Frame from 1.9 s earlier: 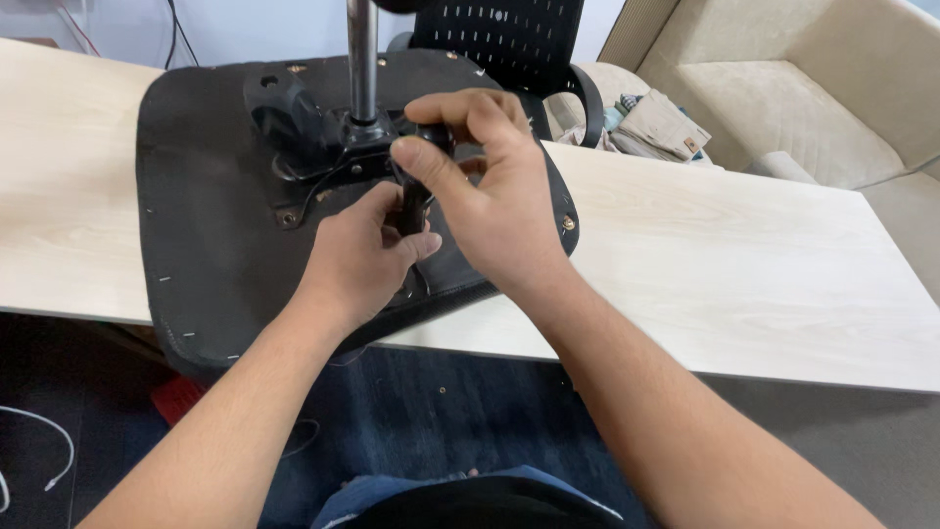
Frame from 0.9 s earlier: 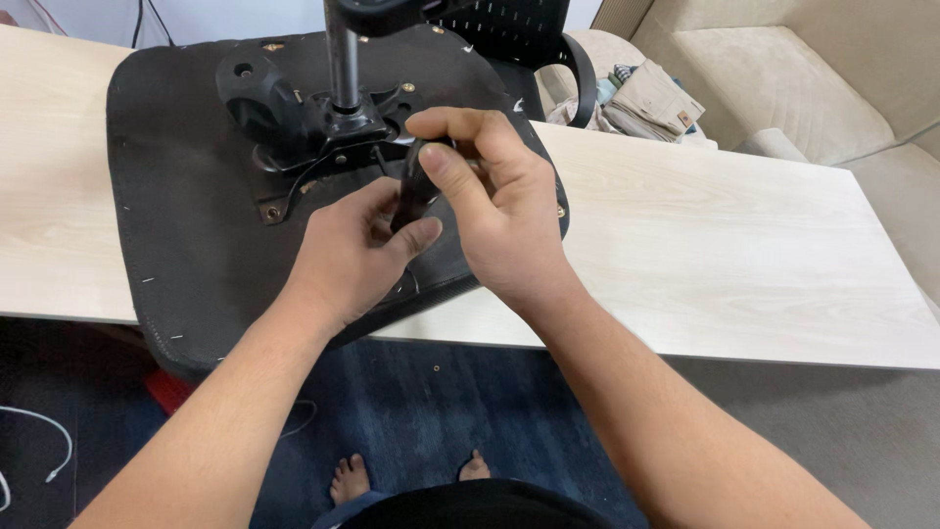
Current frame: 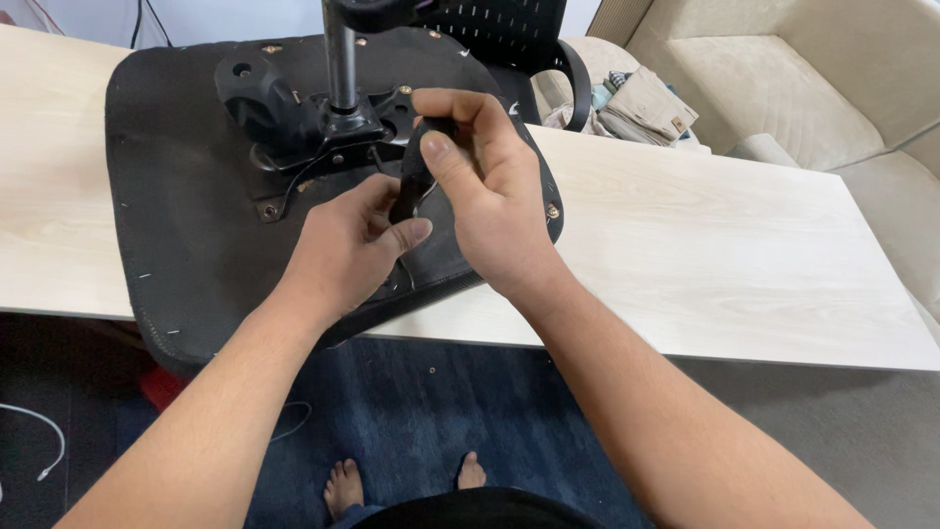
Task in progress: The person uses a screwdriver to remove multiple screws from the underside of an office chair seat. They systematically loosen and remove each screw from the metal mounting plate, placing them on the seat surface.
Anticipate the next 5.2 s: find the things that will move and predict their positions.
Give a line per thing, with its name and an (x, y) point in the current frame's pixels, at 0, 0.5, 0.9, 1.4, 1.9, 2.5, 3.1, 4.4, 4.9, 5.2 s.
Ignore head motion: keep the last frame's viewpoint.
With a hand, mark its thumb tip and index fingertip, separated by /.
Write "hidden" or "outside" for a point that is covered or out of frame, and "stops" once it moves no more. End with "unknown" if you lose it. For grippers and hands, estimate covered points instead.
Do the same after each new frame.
left hand: (430, 227)/(409, 212) (434, 234)/(396, 218) (429, 227)/(402, 213) (428, 225)/(402, 214) (424, 225)/(396, 210) (428, 230)/(392, 207) (426, 232)/(397, 207) (429, 234)/(410, 215) (417, 238)/(410, 214) (414, 242)/(411, 205)
right hand: (432, 139)/(421, 107) (421, 144)/(413, 115) (420, 141)/(416, 105) (419, 144)/(410, 105) (419, 149)/(414, 105) (410, 157)/(415, 107) (415, 159)/(429, 117) (430, 152)/(425, 115) (437, 146)/(431, 109) (429, 152)/(434, 114)

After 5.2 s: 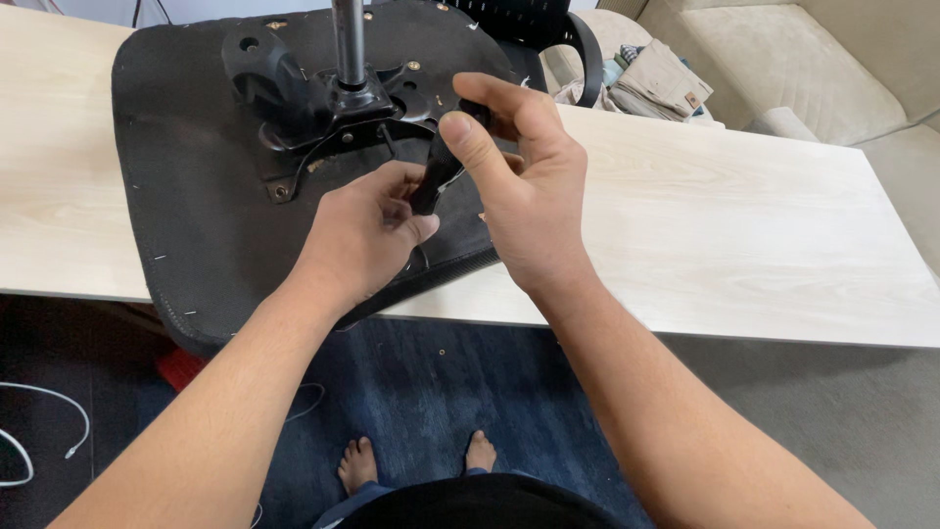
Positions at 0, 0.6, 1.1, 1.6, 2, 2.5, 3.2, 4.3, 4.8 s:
left hand: (433, 224)/(428, 186) (450, 221)/(433, 194) (447, 222)/(419, 198) (446, 224)/(410, 198) (447, 225)/(408, 197) (443, 217)/(419, 190) (449, 232)/(411, 202) (447, 223)/(422, 194) (447, 229)/(416, 195)
right hand: (453, 127)/(458, 88) (462, 131)/(458, 97) (454, 131)/(455, 97) (442, 141)/(440, 93) (434, 141)/(425, 87) (443, 143)/(447, 92) (450, 141)/(448, 96) (455, 142)/(449, 95) (448, 145)/(446, 100)

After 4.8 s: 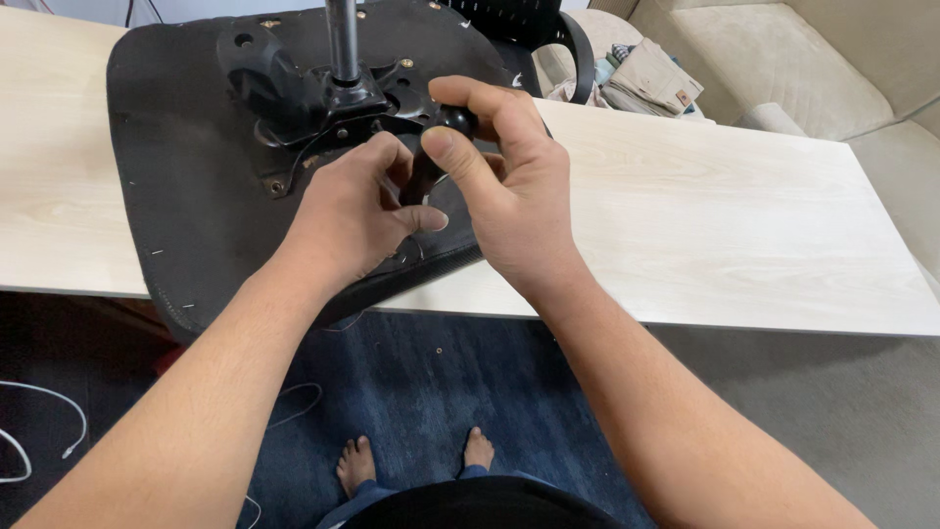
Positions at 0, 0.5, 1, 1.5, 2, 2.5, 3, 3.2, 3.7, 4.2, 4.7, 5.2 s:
black-handled screwdriver: (421, 175) (423, 175) (420, 167) (418, 161) (411, 161) (413, 171) (431, 172) (441, 183) (437, 171) (439, 168) (495, 163) (515, 183)
silver screw: hidden hidden (390, 250) (388, 253) (393, 253) (394, 256) (392, 256) (385, 258) (386, 245) (383, 243) (322, 226) (293, 228)
left hand: (441, 223)/(409, 190) (444, 224)/(404, 206) (442, 211)/(409, 190) (445, 217)/(426, 201) (433, 222)/(409, 196) (436, 232)/(413, 199) (434, 227)/(425, 202) (401, 236)/(403, 214) (387, 260)/(387, 248) (378, 250)/(382, 245) (315, 232)/(322, 218) (338, 217)/(332, 213)
right hand: (438, 138)/(435, 93) (435, 134)/(430, 93) (435, 131)/(441, 81) (432, 129)/(428, 80) (424, 143)/(415, 86) (414, 134)/(399, 78) (448, 150)/(437, 101) (467, 151)/(459, 105) (468, 149)/(463, 100) (469, 153)/(465, 104) (575, 132)/(580, 103) (596, 189)/(578, 190)

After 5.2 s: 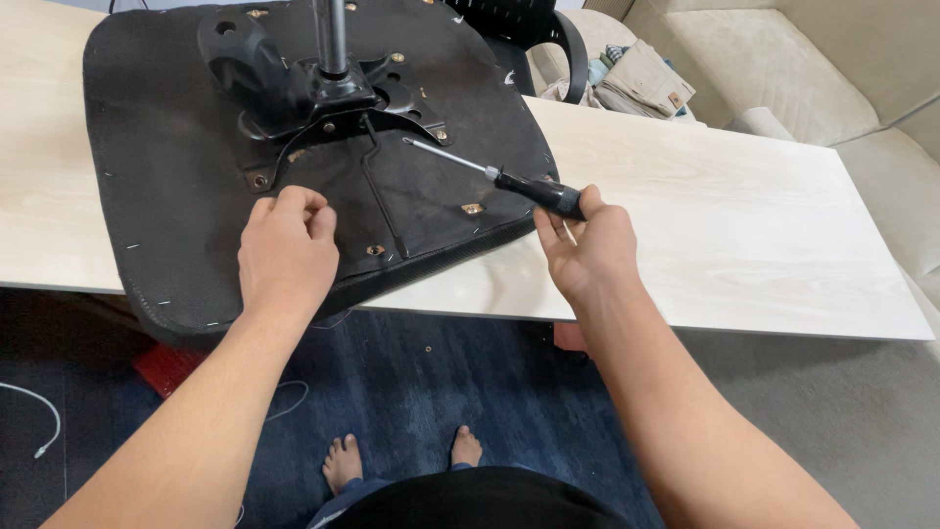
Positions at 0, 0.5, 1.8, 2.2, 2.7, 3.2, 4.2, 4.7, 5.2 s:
black-handled screwdriver: (510, 182) (505, 188) (490, 203) (481, 214) (494, 217) (505, 224) (508, 226) (520, 215) (535, 209)
silver screw: (285, 223) (253, 228) stops
black office chair seat with mounting plate: (305, 151) (309, 149) (307, 166) (297, 172) (317, 201) stops
left hand: (328, 210)/(322, 206) (392, 203)/(398, 200) (314, 241)/(322, 232) (284, 248)/(292, 231) (373, 229)/(381, 186) (420, 249)/(425, 241) (423, 241)/(423, 230) (435, 245)/(438, 242) (448, 261)/(453, 258)
right hand: (591, 192)/(573, 192) (581, 198)/(564, 198) (576, 186)/(556, 193) (564, 191)/(545, 198) (582, 184)/(566, 193) (599, 179)/(580, 189) (599, 192)/(582, 204) (616, 178)/(610, 159) (628, 153)/(622, 133)

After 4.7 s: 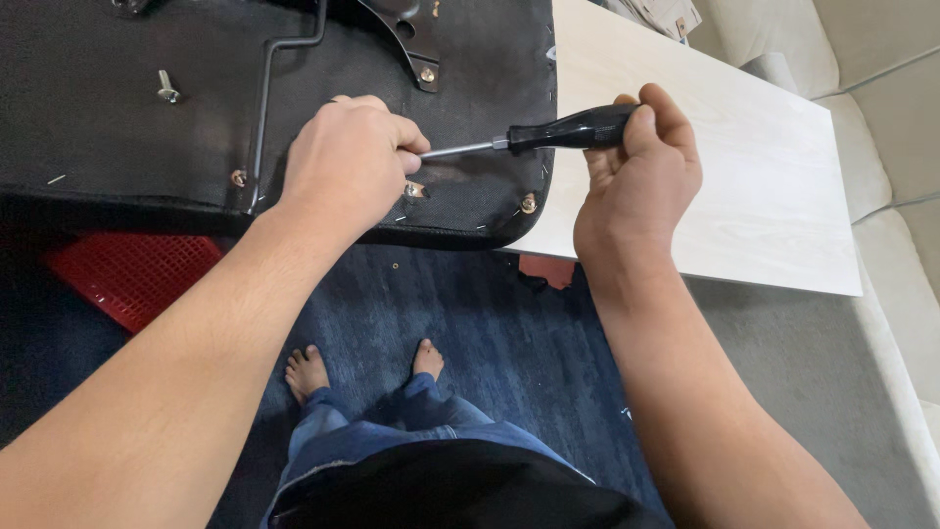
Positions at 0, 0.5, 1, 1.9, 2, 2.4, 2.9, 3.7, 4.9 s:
black-handled screwdriver: (526, 138) (546, 134) (537, 110) (516, 105) (510, 100) (508, 104) (510, 111) (459, 102) (427, 93)
left hand: (417, 157)/(421, 154) (431, 180)/(436, 178) (416, 172)/(423, 170) (419, 185)/(418, 176) (420, 185)/(418, 175) (417, 188)/(415, 178) (414, 190)/(412, 180) (398, 183)/(399, 174) (388, 179)/(396, 165)
right hand: (649, 112)/(645, 87) (674, 82)/(672, 55) (668, 37)/(668, 5) (633, 26)/(624, 5) (628, 19)/(617, 4) (620, 17)/outside (629, 33)/(617, 21) (514, 77)/outside (497, 69)/outside

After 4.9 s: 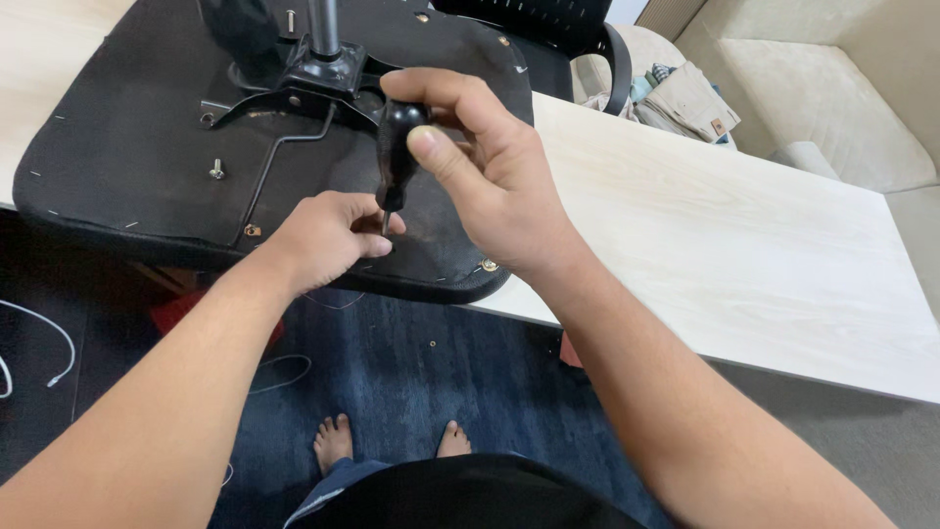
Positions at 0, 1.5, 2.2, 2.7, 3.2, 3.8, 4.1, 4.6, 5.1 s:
black-handled screwdriver: (394, 173) (390, 155) (391, 136) (393, 133) (394, 143) (394, 140) (389, 134) (387, 138) (396, 138)
left hand: (383, 247)/(391, 236) (422, 210)/(404, 186) (413, 175)/(396, 158) (421, 170)/(396, 132) (415, 171)/(390, 147) (422, 176)/(389, 144) (415, 163)/(396, 143) stops
right hand: (412, 147)/(400, 99) (389, 81)/(386, 46) (391, 67)/(382, 30) (394, 64)/(393, 28) (390, 76)/(394, 37) (389, 71)/(393, 24) (395, 66)/(392, 15) (389, 69)/(383, 17) (398, 67)/(400, 13)

